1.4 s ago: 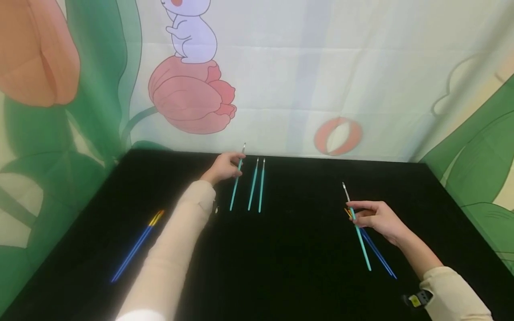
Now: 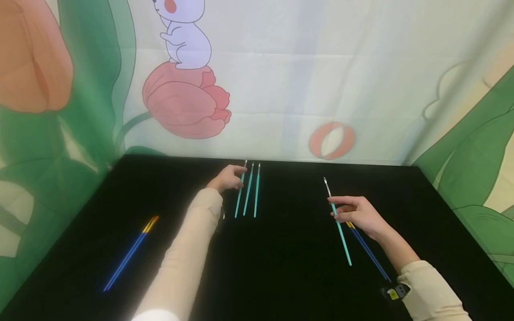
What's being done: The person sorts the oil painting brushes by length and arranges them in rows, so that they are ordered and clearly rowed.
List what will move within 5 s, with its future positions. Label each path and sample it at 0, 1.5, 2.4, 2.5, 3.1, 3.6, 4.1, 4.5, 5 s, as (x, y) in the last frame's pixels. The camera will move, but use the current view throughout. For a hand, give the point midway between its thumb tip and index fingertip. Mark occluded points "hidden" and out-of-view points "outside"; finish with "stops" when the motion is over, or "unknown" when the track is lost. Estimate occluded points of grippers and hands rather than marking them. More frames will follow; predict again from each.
teal paintbrush: (337, 221) (299, 202) (286, 197) (284, 197) (278, 193) (275, 191) (271, 190) (268, 190) (266, 189)
right hand: (326, 204) (292, 188) (280, 183) (278, 183) (274, 178) (272, 176) (268, 176) (266, 177) (264, 177)

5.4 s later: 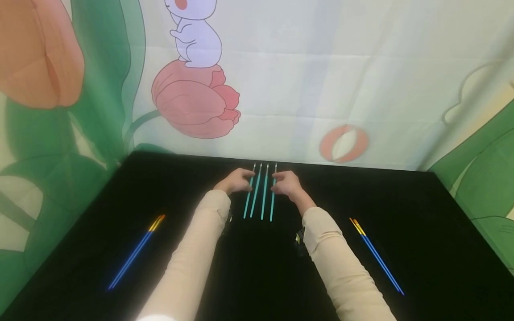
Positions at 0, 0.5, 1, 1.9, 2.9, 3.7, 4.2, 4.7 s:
left hand: (254, 179) (254, 179) (252, 178) (251, 179) (243, 189) (229, 198) (215, 204) (201, 209)
right hand: (271, 179) (271, 180) (272, 182) (278, 185) (295, 197) (324, 205) (336, 212) (353, 219)

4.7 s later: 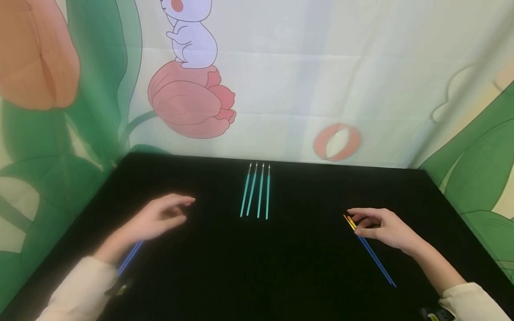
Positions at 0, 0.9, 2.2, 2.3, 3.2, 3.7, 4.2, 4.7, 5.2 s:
blue paintbrush with gold ferrule: (130, 253) (130, 253) (130, 253) (132, 250) (130, 250) (127, 251) (126, 247) (128, 241) (142, 237)
left hand: (195, 206) (169, 219) (152, 233) (152, 234) (150, 233) (149, 231) (148, 228) (148, 222) (161, 218)
right hand: (344, 216) (357, 228) (357, 236) (357, 236) (359, 235) stops

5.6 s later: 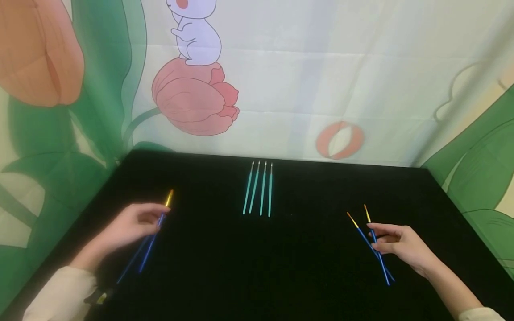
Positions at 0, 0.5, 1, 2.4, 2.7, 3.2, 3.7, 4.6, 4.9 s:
blue paintbrush with gold ferrule: (157, 231) (170, 232) (179, 233) (207, 242) (214, 246) (223, 251) (229, 256) (232, 259) (233, 259)
blue paintbrush with gold ferrule: (377, 244) (376, 244) (375, 242) (376, 243) (376, 243) (372, 242) (365, 243) (341, 247) (331, 248)
left hand: (173, 213) (185, 214) (191, 215) (218, 224) (224, 228) (232, 233) (238, 237) (241, 241) (241, 242)
right hand: (363, 228) (362, 227) (361, 226) (363, 225) (363, 227) (358, 226) (352, 227) (328, 231) (319, 231)

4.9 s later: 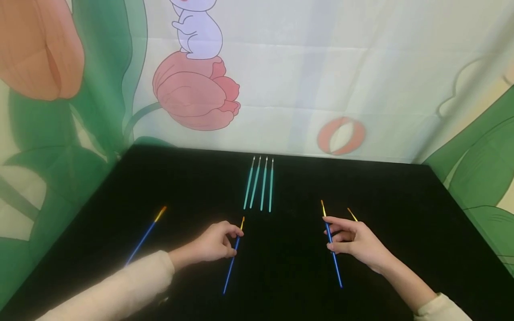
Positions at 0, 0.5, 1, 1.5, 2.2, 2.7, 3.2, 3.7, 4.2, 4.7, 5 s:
blue paintbrush with gold ferrule: (332, 243) (317, 247) (305, 249) (291, 252) (279, 250) (269, 251) (262, 248) (254, 248) (249, 250) (242, 252) (242, 252)
right hand: (320, 226) (306, 229) (296, 231) (284, 233) (273, 231) (264, 231) (259, 229) (252, 229) (247, 233) (247, 233) (252, 233)

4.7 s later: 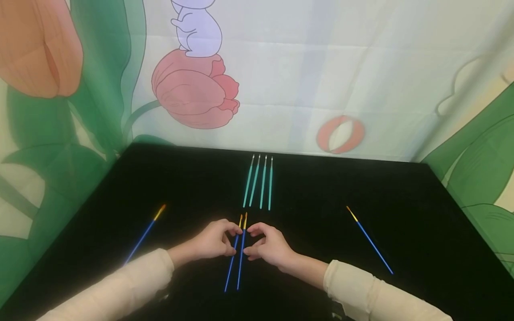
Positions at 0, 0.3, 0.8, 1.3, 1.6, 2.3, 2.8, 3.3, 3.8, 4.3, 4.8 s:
left hand: (241, 235) (241, 235) (239, 226) (230, 222) (222, 221) (203, 221) (189, 224) (174, 227) (164, 225) (160, 225) (158, 223)
right hand: (247, 232) (252, 232) (265, 227) (284, 220) (293, 219) (314, 217) (329, 220) (342, 221) (349, 224) (353, 227) (356, 227)

